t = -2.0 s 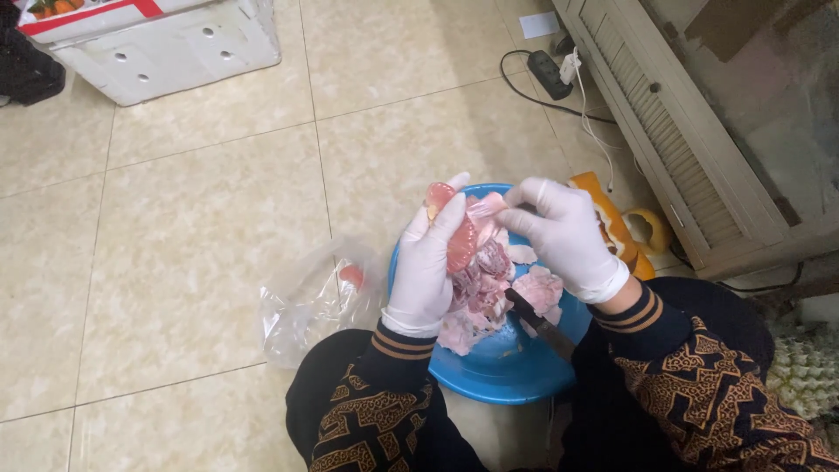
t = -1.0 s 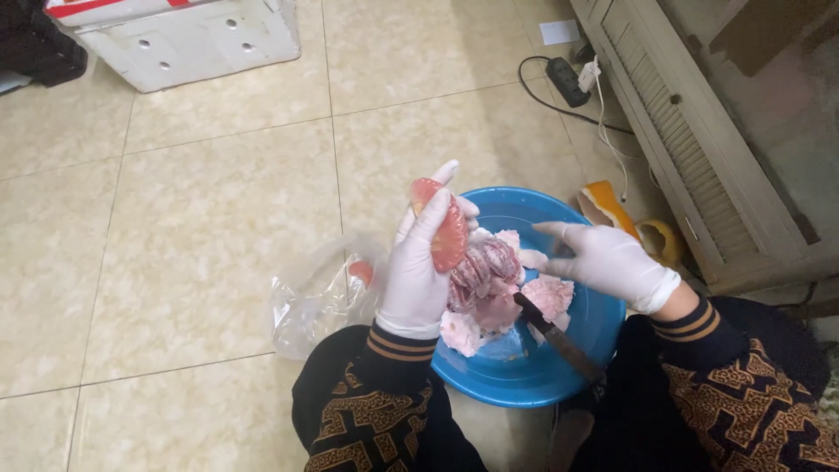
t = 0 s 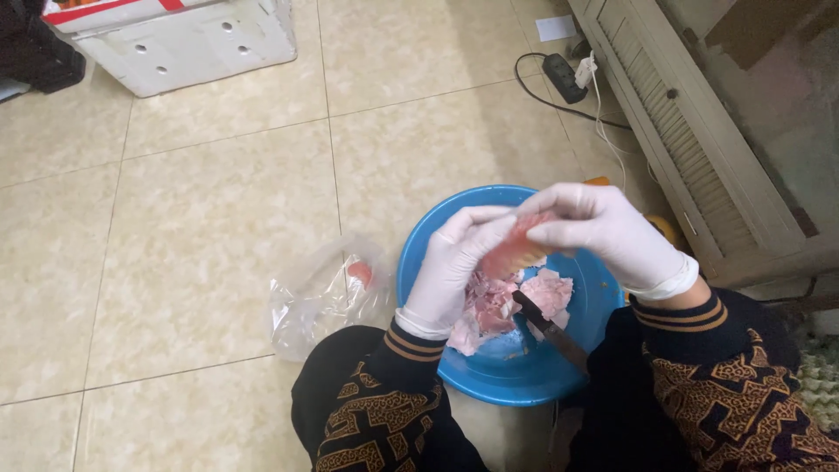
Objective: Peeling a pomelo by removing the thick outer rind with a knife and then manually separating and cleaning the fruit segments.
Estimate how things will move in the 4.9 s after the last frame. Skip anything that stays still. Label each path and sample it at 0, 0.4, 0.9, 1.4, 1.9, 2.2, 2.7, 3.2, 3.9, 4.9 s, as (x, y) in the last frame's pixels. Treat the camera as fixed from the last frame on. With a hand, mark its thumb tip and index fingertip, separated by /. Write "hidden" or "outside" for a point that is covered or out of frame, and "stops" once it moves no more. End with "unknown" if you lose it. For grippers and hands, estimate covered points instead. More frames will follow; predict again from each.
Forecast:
pink pomelo segment: (515, 244) (491, 238) (488, 236) (495, 238) (497, 243) (495, 243) (490, 243) (499, 234) (465, 222) (430, 227)
left hand: (513, 221)/(508, 201) (472, 200)/(493, 183) (466, 201)/(486, 181) (473, 207)/(492, 187) (476, 210)/(495, 193) (476, 208)/(494, 193) (471, 205)/(493, 196) (490, 211)/(496, 185) (471, 193)/(454, 167) (408, 190)/(405, 176)
right hand: (531, 237)/(517, 216) (531, 221)/(516, 204) (513, 226)/(506, 218) (524, 221)/(514, 200) (528, 209)/(520, 198) (526, 214)/(519, 206) (528, 213)/(513, 217) (525, 213)/(514, 213) (481, 222)/(492, 183) (438, 264)/(453, 200)

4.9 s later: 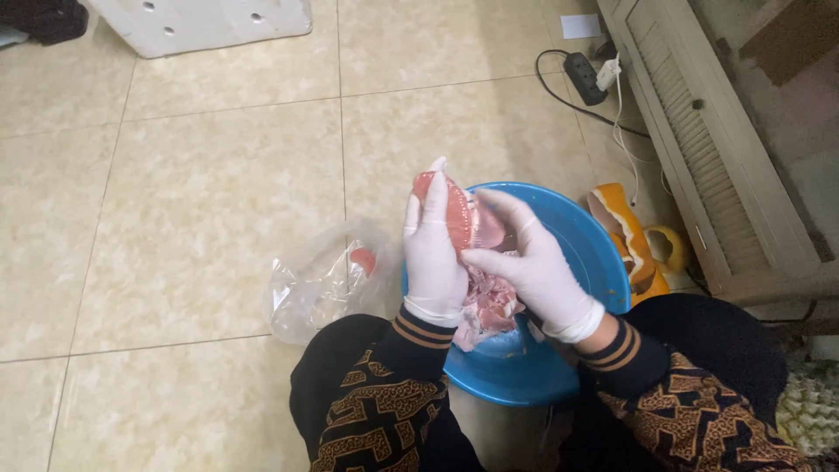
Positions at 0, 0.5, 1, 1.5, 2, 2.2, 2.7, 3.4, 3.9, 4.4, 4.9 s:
pink pomelo segment: (454, 214) (465, 219) (414, 207) (480, 211) (530, 226) (536, 230) (584, 242) (598, 243) (605, 241) (627, 246) (621, 266)
thin pink pomelo membrane: (488, 228) (506, 212) (520, 257) hidden hidden hidden hidden hidden hidden hidden hidden
left hand: (436, 174)/(431, 158) (462, 176)/(468, 164) (381, 163)/(414, 153) (435, 167)/(469, 144) (518, 196)/(520, 159) (532, 203)/(535, 168) (582, 221)/(584, 183) (612, 249)/(612, 199) (615, 247)/(626, 200) (632, 250)/(648, 208) (636, 261)/(626, 216)
right hand: (460, 253)/(480, 188) (494, 218)/(493, 195) (518, 276)/(508, 240) (515, 231)/(519, 221) (547, 212)/(543, 215) (561, 210)/(553, 219) (607, 231)/(601, 229) (609, 242)/(611, 240) (616, 241)/(622, 241) (627, 244)/(634, 250) (637, 253)/(642, 258)

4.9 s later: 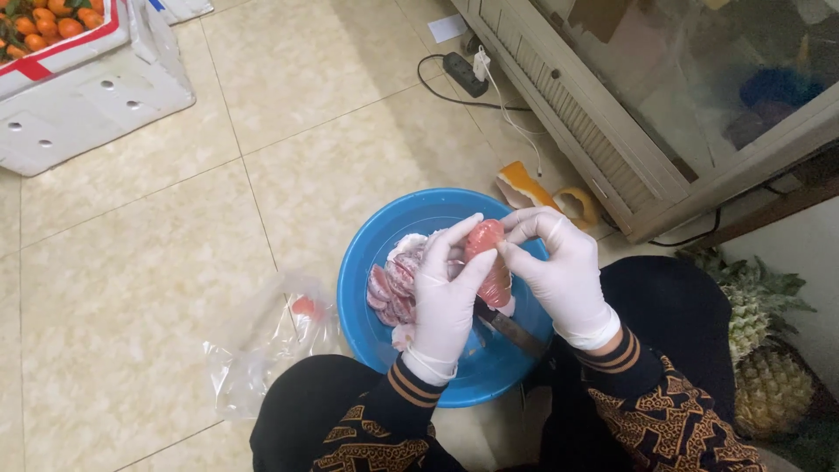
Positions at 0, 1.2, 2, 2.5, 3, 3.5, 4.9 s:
pink pomelo segment: (489, 260) (456, 255) (446, 247) (454, 253) (446, 247) (430, 240) (373, 249)
dark-bladed knife: (509, 329) (509, 329) (509, 329) (509, 329) (509, 329) (509, 329) (488, 320)
left hand: (500, 251)/(481, 214) (454, 239)/(444, 201) (454, 239)/(435, 199) (453, 242)/(444, 201) (444, 238)/(431, 199) (417, 231)/(412, 190) (341, 228)/(357, 190)
right hand: (499, 244)/(503, 248) (498, 244)/(494, 243) (482, 259)/(479, 256) (481, 254)/(474, 262) (472, 274)/(471, 263) (488, 252)/(488, 239) (470, 316)/(469, 290)

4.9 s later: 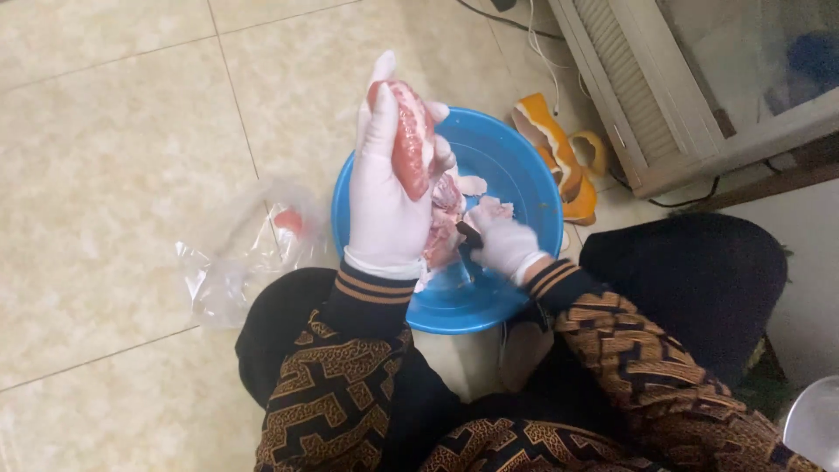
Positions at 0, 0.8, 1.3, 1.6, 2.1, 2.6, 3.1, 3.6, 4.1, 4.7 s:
pink pomelo segment: (409, 138) (366, 134) (359, 125) (363, 128) (353, 132) (341, 131) (351, 132) (383, 135) (404, 133) (425, 149)
dark-bladed knife: (488, 252) (494, 227) (488, 216) (522, 249) (456, 239) (452, 238) (453, 241) (456, 224) (470, 207) (531, 157)
left hand: (379, 100)/(394, 59) (313, 88)/(348, 35) (306, 81)/(334, 29) (287, 68)/(335, 34) (285, 92)/(323, 49) (265, 101)/(303, 53) (281, 102)/(313, 52) (331, 109)/(354, 56) (357, 101)/(389, 50) (396, 99)/(415, 37)
right hand: (475, 244)/(476, 218) (492, 252)/(491, 191) (482, 241)/(490, 184) (496, 207)/(508, 150) (444, 267)/(448, 180) (434, 267)/(440, 184) (429, 268)/(434, 181) (430, 249)/(423, 155) (457, 247)/(438, 159) (547, 217)/(507, 114)

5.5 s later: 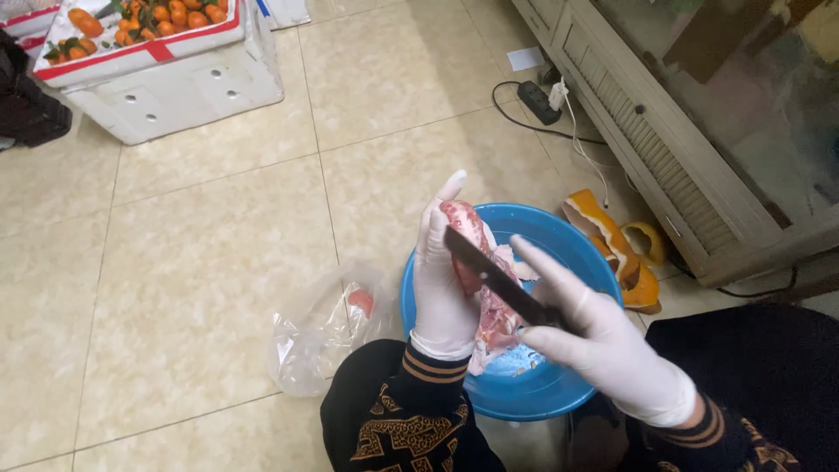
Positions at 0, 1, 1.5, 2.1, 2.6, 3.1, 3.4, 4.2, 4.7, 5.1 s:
pink pomelo segment: (464, 244) (486, 246) (500, 266) (482, 261) (480, 258) (487, 263) (493, 266) (514, 295) stops
dark-bladed knife: (535, 312) (542, 304) (611, 252) (549, 325) (549, 328) (547, 326) (546, 324) (612, 280) (572, 337) (569, 332)
left hand: (439, 213)/(460, 174) (477, 228)/(487, 189) (497, 238)/(510, 205) (461, 227)/(489, 197) (458, 234)/(479, 203) (464, 243)/(490, 212) (470, 245)/(497, 217) (503, 267)/(522, 248) (495, 265)/(525, 241) (499, 274)/(524, 248)
right hand: (527, 341)/(517, 238) (512, 320)/(502, 244) (624, 284)/(584, 217) (534, 351)/(535, 248) (528, 352)/(526, 254) (532, 353)/(522, 254) (528, 351)/(521, 257) (622, 316)/(564, 240) (564, 368)/(535, 270) (561, 360)/(527, 268)

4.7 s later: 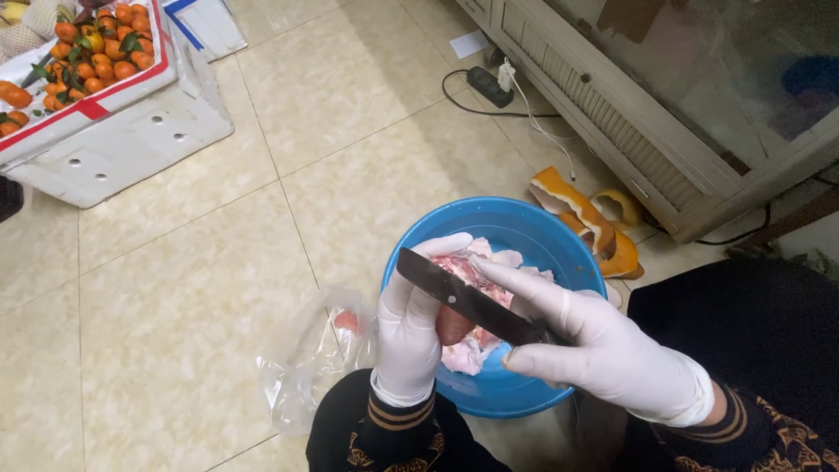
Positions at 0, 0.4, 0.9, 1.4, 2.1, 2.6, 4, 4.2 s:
pink pomelo segment: (454, 302) (457, 306) (466, 314) (458, 307) (186, 378) (323, 347) (324, 334) (324, 334)
dark-bladed knife: (520, 332) (518, 327) (531, 320) (585, 281) (517, 335) (539, 345) (524, 331) (515, 316)
left hand: (429, 275)/(461, 243) (435, 284)/(462, 250) (459, 291)/(479, 261) (448, 282)/(469, 253) (150, 362)/(172, 332) (308, 337)/(312, 334) (317, 335)/(312, 331) (313, 326)/(305, 317)
right hand: (516, 366)/(477, 270) (513, 358)/(470, 269) (532, 352)/(488, 290) (595, 279)/(542, 219) (507, 341)/(509, 303) (536, 350)/(534, 326) (516, 345)/(510, 311) (500, 317)/(495, 296)

